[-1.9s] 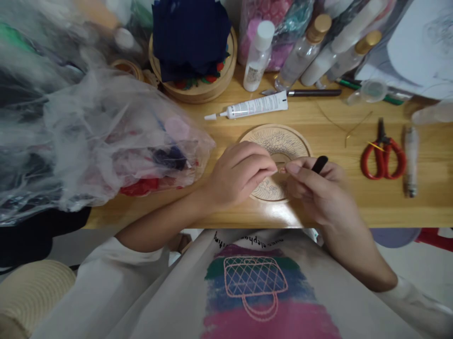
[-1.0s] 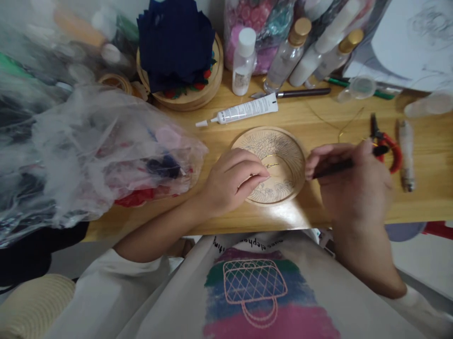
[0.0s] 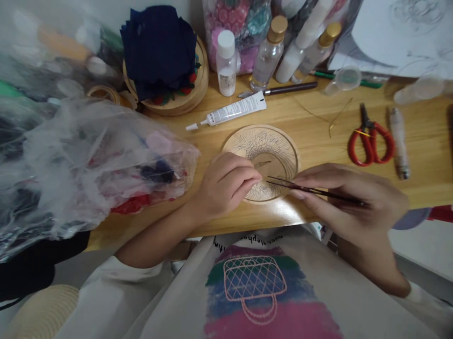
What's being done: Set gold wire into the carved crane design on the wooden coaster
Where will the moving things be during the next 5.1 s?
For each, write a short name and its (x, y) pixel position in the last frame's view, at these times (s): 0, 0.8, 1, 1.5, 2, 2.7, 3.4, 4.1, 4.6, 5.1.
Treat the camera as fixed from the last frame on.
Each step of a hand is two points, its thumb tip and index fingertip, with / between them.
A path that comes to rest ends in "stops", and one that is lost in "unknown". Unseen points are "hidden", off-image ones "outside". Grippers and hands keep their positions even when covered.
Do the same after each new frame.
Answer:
black tweezers: (319, 192) (317, 190) (315, 188) (321, 182) (311, 182) (311, 176) (299, 177) (284, 176) stops
short gold wire piece: (265, 179) (265, 176) (264, 176) (272, 170) hidden hidden hidden hidden hidden hidden
left hand: (258, 177)/(259, 179) (258, 177)/(259, 179) (258, 177)/(258, 178) (267, 185)/(257, 152) (259, 185)/(257, 149) (258, 183)/(256, 150) stops
right hand: (292, 193)/(295, 185) (292, 189)/(289, 186) (290, 188)/(289, 186) (298, 182)/(296, 182) (290, 183)/(292, 181) (284, 182)/(283, 175) (274, 179)/(269, 175) (265, 179)/(258, 174) stops

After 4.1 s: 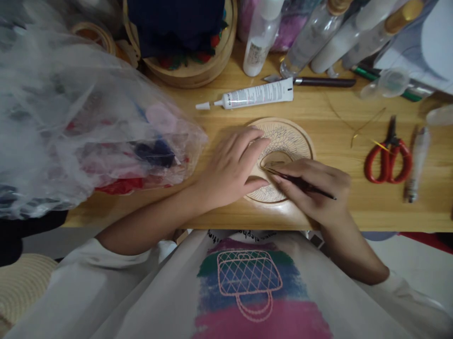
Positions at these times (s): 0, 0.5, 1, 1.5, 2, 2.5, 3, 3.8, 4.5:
black tweezers: (301, 183) (300, 182) (300, 182) (326, 175) (319, 173) (316, 174) (316, 174) (333, 171) (327, 171)
left hand: (264, 181)/(275, 144) (264, 180)/(274, 143) (265, 181)/(275, 143) (263, 181)/(274, 146) (264, 175)/(266, 157) (266, 175)/(264, 168) (268, 174)/(266, 168) (268, 176)/(272, 168) (267, 177)/(273, 167)
right hand: (276, 181)/(272, 175) (274, 180)/(271, 173) (274, 180)/(271, 173) (295, 174)/(293, 166) (290, 173)/(288, 167) (289, 173)/(287, 166) (289, 173)/(287, 166) (298, 171)/(297, 164) (297, 172)/(294, 167)

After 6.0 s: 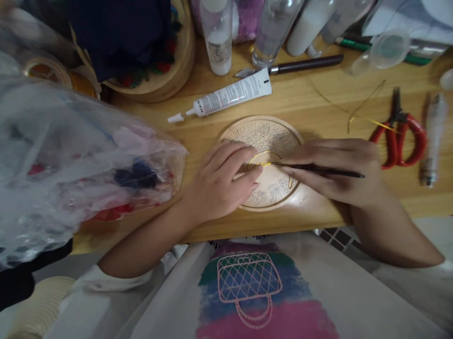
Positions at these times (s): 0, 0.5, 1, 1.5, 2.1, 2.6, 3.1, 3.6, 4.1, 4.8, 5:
black tweezers: (318, 169) (318, 170) (326, 166) (332, 164) (331, 156) (339, 143) (373, 129) (390, 135) (355, 142) (313, 164) (312, 161)
left hand: (256, 180)/(259, 170) (255, 181)/(260, 171) (260, 192)/(265, 167) (263, 196)/(270, 166) (261, 193)/(264, 168) (258, 186)/(265, 167) (241, 159)/(249, 147) (243, 158)/(251, 147) (256, 131)/(263, 124) (257, 131)/(265, 131) (257, 130)/(265, 131)
right hand: (286, 173)/(280, 169) (286, 173)/(282, 168) (289, 169)/(289, 165) (292, 168)/(294, 163) (295, 161)/(296, 158) (295, 150)/(298, 148) (322, 142)/(318, 125) (341, 145)/(331, 137) (297, 160)/(308, 150) (281, 172)/(278, 168) (281, 170)/(276, 167)

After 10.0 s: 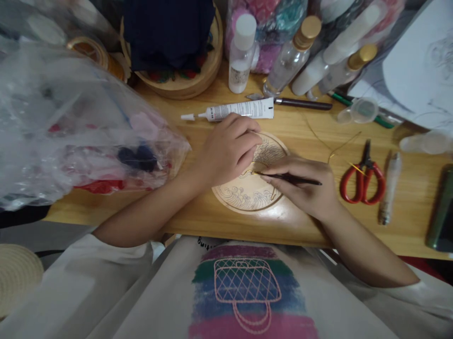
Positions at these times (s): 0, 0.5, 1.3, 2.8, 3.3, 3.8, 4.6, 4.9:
black tweezers: (289, 178) (287, 179) (305, 172) (297, 179) stops
right hand: (264, 180)/(261, 177) (264, 180)/(262, 177) (281, 174)/(280, 173) (273, 180)/(270, 178) stops

